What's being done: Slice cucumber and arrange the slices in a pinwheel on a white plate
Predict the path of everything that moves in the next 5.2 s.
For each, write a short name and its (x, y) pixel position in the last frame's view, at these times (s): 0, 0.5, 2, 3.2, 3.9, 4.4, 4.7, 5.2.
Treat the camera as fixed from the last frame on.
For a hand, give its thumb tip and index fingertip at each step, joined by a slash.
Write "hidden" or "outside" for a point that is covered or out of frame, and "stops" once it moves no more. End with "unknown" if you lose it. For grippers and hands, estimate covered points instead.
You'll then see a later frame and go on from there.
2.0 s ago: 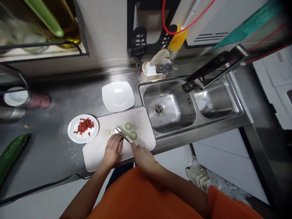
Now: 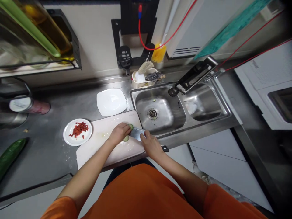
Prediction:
kitchen knife: (138, 134) (133, 147) (120, 138) (120, 137) (118, 135) (116, 134) (118, 134) (121, 137)
left hand: (131, 130)/(131, 129) (115, 131)/(114, 127) (114, 140)/(115, 136) stops
right hand: (145, 138)/(142, 138) (148, 154)/(144, 154) (133, 153)/(128, 149) (132, 151)/(128, 151) (130, 148)/(126, 147) (128, 146)/(124, 145) (131, 148)/(126, 145) (133, 152)/(129, 152)

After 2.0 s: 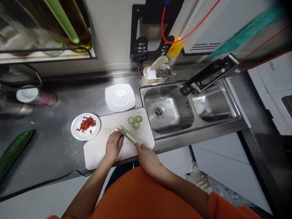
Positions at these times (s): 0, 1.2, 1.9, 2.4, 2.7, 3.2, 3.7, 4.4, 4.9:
kitchen knife: (129, 136) (128, 134) (126, 133) (123, 131) (126, 131) (129, 135) (129, 135) (128, 134) (126, 133)
right hand: (142, 151)/(137, 147) (141, 150)/(136, 149) (139, 147)/(134, 145) (136, 144)/(131, 142) (140, 146)/(134, 143) (142, 151)/(137, 150) (143, 152)/(137, 152) (141, 150)/(136, 149) (139, 147)/(134, 146)

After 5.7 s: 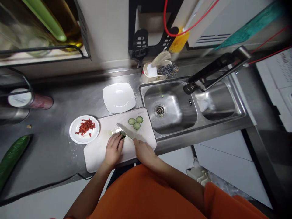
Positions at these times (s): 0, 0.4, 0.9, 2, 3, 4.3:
kitchen knife: (126, 132) (130, 137) (130, 139) (127, 136) (127, 133) (128, 138)
right hand: (140, 147)/(134, 144) (144, 154)/(139, 152) (144, 155)/(139, 155) (140, 151)/(135, 149) (141, 149)/(135, 145) (141, 155)/(137, 154)

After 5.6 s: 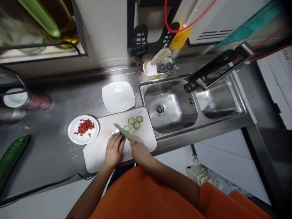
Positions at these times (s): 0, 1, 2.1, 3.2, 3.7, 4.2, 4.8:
kitchen knife: (124, 133) (132, 133) (147, 133) (145, 144) (143, 145) (135, 141) (135, 140)
partly cut cucumber: (120, 139) (87, 156) (86, 164) stops
round cucumber slice: (127, 128) (130, 131) hidden hidden (129, 127) (124, 130) (119, 134)
round cucumber slice: hidden hidden hidden (133, 126) (130, 127) (127, 129) (127, 129)
round cucumber slice: hidden (135, 136) (140, 136) (136, 125) stops
left hand: (123, 141)/(123, 135) (92, 152)/(81, 148) (140, 131)/(143, 127) (132, 128)/(132, 123) (128, 128)/(128, 125) unknown
right hand: (136, 146)/(131, 143) (146, 139)/(145, 136) (155, 137)/(152, 136) (162, 151)/(160, 150) (158, 153)/(155, 152) (149, 149)/(147, 149) (150, 151)/(145, 147)

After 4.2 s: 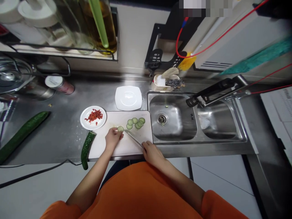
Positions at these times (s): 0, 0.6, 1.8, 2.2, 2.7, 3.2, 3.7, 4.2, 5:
kitchen knife: (134, 139) (134, 138) (128, 137) (129, 138) (136, 142) (137, 140) (138, 141) (136, 139) (132, 136)
round cucumber slice: (126, 127) (121, 130) (121, 130) (122, 130) (119, 128) (111, 127) stops
round cucumber slice: (130, 127) (130, 127) (130, 127) (130, 127) (130, 127) (130, 127) (130, 126) (123, 127) (125, 129)
right hand: (145, 149)/(143, 149) (146, 150)/(142, 147) (137, 149)/(133, 145) (140, 152)/(135, 147) (149, 157)/(144, 154) (150, 155)/(145, 151) (151, 156)/(145, 151) (149, 153)/(143, 148) (143, 149)/(139, 145)

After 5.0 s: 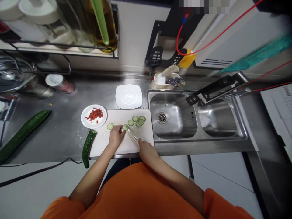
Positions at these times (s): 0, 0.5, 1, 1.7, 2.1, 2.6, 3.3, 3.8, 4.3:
kitchen knife: (133, 134) (132, 134) (132, 134) (137, 140) (136, 139) (141, 138) (139, 136) (132, 133) (132, 133)
round cucumber slice: (131, 123) (131, 123) (131, 123) (131, 123) (131, 123) (132, 123) (125, 127) stops
round cucumber slice: (125, 127) (126, 127) (126, 127) (118, 126) (110, 126) stops
left hand: (124, 130)/(124, 127) (124, 130)/(124, 127) (124, 130)/(124, 127) (116, 128)/(115, 127) (109, 127)/(108, 126) (130, 125)/(131, 120) (123, 128)/(122, 125) stops
right hand: (144, 147)/(139, 143) (143, 146)/(138, 143) (142, 146)/(137, 143) (150, 153)/(144, 150) (150, 152)/(145, 149) (154, 152)/(148, 149) (152, 150)/(147, 146) (144, 143)/(139, 141) (143, 143)/(138, 141)

